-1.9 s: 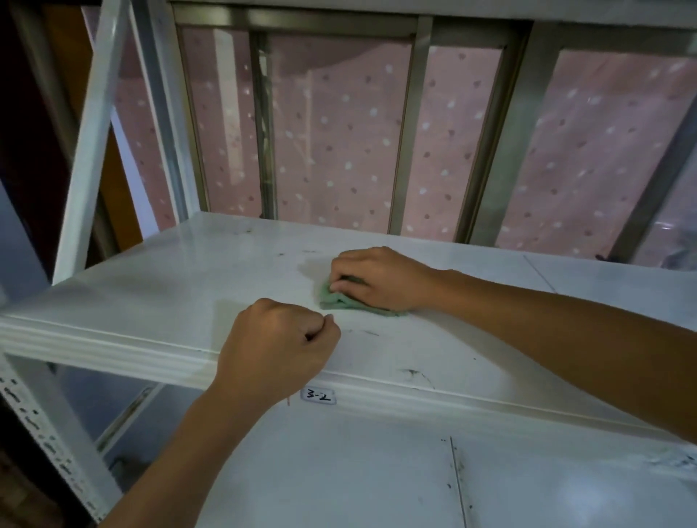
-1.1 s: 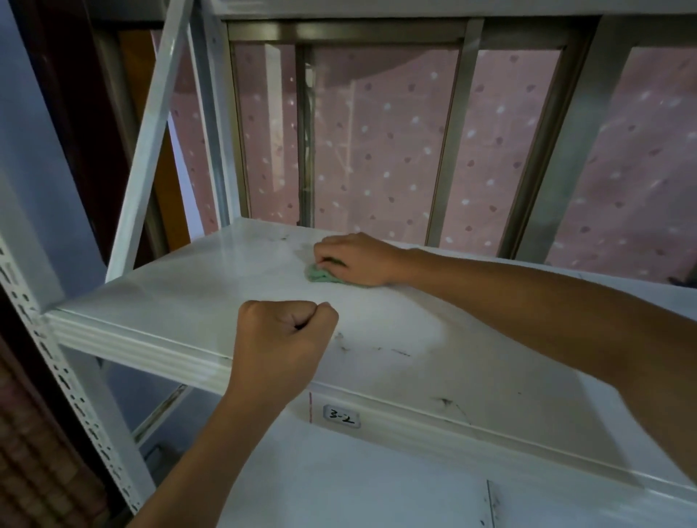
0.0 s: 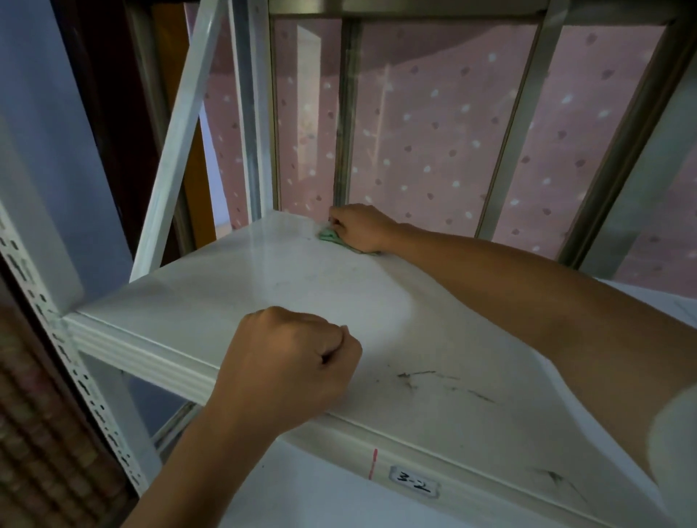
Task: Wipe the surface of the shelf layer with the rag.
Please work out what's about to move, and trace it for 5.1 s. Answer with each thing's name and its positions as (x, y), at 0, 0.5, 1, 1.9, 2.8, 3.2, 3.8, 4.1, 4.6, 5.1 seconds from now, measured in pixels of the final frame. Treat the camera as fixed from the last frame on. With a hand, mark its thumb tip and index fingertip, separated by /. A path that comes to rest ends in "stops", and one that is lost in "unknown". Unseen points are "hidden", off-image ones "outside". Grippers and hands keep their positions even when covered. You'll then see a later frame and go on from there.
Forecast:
green rag: (335, 237) (335, 365) (356, 236) (269, 276) (182, 260) (133, 282) (85, 315) (112, 319) (156, 326) (199, 333)
left hand: (338, 325)/(301, 368) (299, 295)/(277, 360) (297, 296)/(269, 354) (257, 363)/(239, 389) (159, 351)/(152, 350) (141, 359)/(141, 367) (29, 313)/(71, 357) (59, 264)/(97, 296) (141, 256)/(180, 264) (171, 328)/(181, 300)
right hand: (335, 227)/(343, 233) (318, 330)/(318, 327) (350, 218)/(359, 222) (257, 263)/(272, 267) (169, 248)/(178, 248) (127, 268)/(144, 271) (76, 299)/(109, 309) (82, 329)/(109, 295) (123, 334)/(148, 291) (202, 323)/(198, 297)

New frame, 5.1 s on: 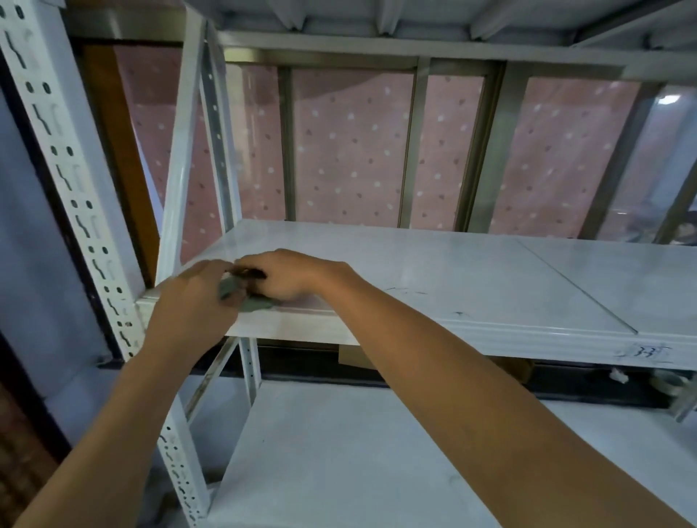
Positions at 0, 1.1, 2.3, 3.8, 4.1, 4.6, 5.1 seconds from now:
green rag: (244, 294) (380, 294) (461, 306) (596, 335) (483, 315) (349, 302) (211, 289)
left hand: (234, 288)/(233, 272) (374, 290)/(382, 287) (404, 288)/(416, 288) (315, 283)/(306, 316) (237, 292)/(232, 307) (131, 300)/(138, 297) (173, 306)/(182, 303)
right hand: (249, 284)/(235, 273) (381, 285)/(371, 284) (462, 291)/(470, 281) (577, 289)/(591, 295) (470, 285)/(481, 282) (219, 276)/(222, 267) (184, 255)/(190, 259)

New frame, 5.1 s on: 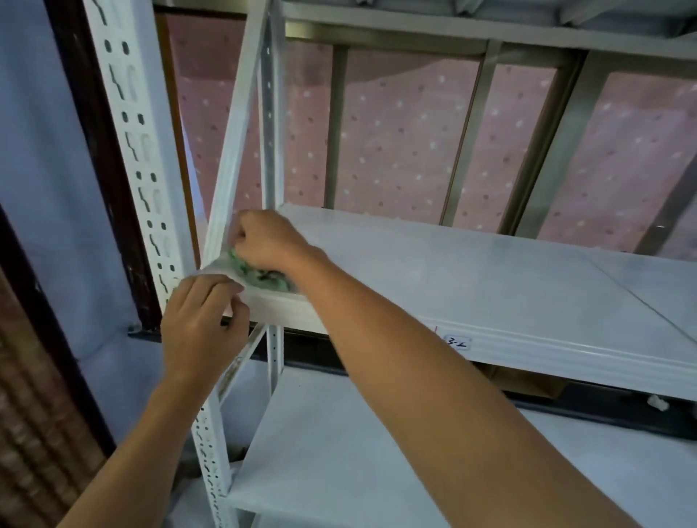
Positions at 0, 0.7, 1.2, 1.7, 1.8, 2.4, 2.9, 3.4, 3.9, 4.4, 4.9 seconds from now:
green rag: (261, 275) (612, 299) (354, 249) (291, 247) (367, 240) (602, 284) (560, 268) (400, 243) (271, 236) (451, 243) (592, 269)
left hand: (225, 291)/(234, 288) (318, 278)/(311, 298) (302, 300)/(298, 293) (273, 273)/(266, 306) (271, 267)/(266, 301) (290, 256)/(282, 292) (378, 268)/(356, 293) (380, 265)/(361, 286) (299, 256)/(288, 283) (474, 291)/(455, 304) (524, 315)/(515, 325)
right hand: (238, 238)/(242, 242) (595, 269)/(611, 268) (351, 233)/(361, 216) (271, 221)/(277, 216) (358, 215)/(366, 212) (591, 268)/(616, 268) (557, 253)/(571, 246) (403, 229)/(407, 217) (267, 219)/(270, 210) (450, 225)/(449, 214) (595, 251)/(603, 246)

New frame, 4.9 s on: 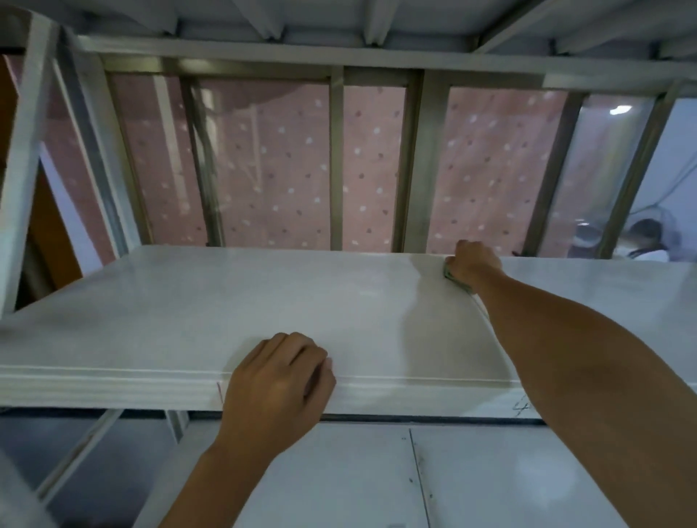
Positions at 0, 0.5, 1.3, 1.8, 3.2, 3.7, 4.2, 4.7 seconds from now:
green rag: (455, 278) (369, 263) (193, 303) outside (519, 387) (560, 385) (525, 377) (602, 371)
left hand: (320, 352)/(319, 363) (157, 334)/(152, 360) outside outside (477, 367)/(499, 360) (527, 348)/(549, 362) (489, 368)/(492, 383) (611, 401)/(611, 378)
right hand: (452, 260)/(463, 254) (366, 250)/(376, 242) (109, 259)/(125, 249) outside (489, 330)/(491, 349) (546, 341)/(544, 344) (500, 332)/(518, 338) (611, 320)/(602, 317)

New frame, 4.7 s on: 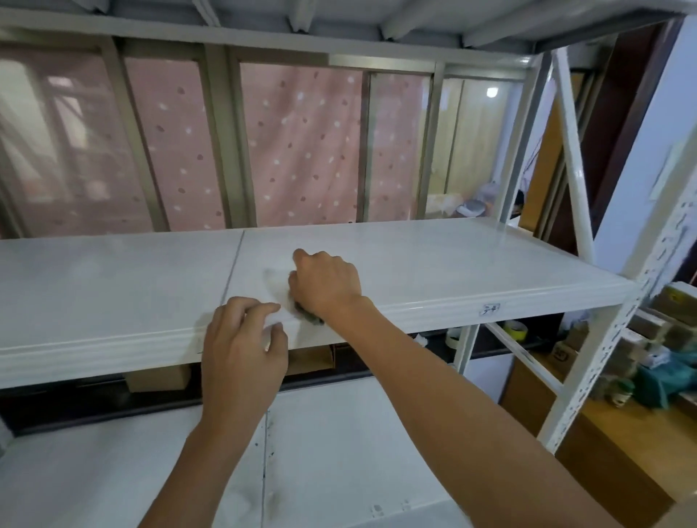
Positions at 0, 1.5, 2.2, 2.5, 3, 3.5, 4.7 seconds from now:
green rag: (306, 310) (396, 280) (331, 273) (445, 264) (494, 259) (539, 254) hidden
left hand: (276, 331)/(278, 313) (270, 307)/(260, 318) (350, 307)/(344, 308) (418, 282)/(436, 259) (514, 274)/(493, 295) (397, 298)/(391, 313) (307, 285)/(302, 306)
right hand: (309, 266)/(311, 265) (365, 250)/(378, 250) (332, 247)/(330, 233) (454, 236)/(450, 231) (552, 238)/(546, 223) (534, 236)/(538, 231) (249, 239)/(254, 229)

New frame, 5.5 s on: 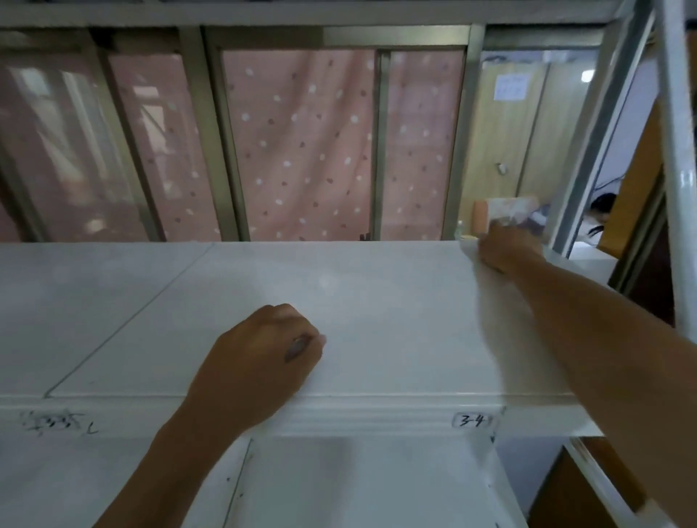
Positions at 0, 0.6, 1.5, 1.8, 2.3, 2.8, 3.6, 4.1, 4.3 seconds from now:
green rag: hidden hidden hidden hidden hidden (160, 334) (470, 386) outside (555, 413)
left hand: (317, 334)/(311, 349) (319, 339)/(311, 350) (322, 332)/(309, 349) (287, 302)/(285, 324) (193, 305)/(178, 312) (66, 281)/(107, 316) (342, 434)/(329, 410) (395, 462)/(374, 434) (399, 453)/(385, 450)
right hand: (492, 239)/(500, 228) (544, 242)/(550, 236) (419, 230)/(426, 224) (342, 235)/(346, 225) (195, 257)/(209, 248) (129, 340)/(160, 326) (540, 345)/(550, 339) outside (563, 355)/(567, 361)

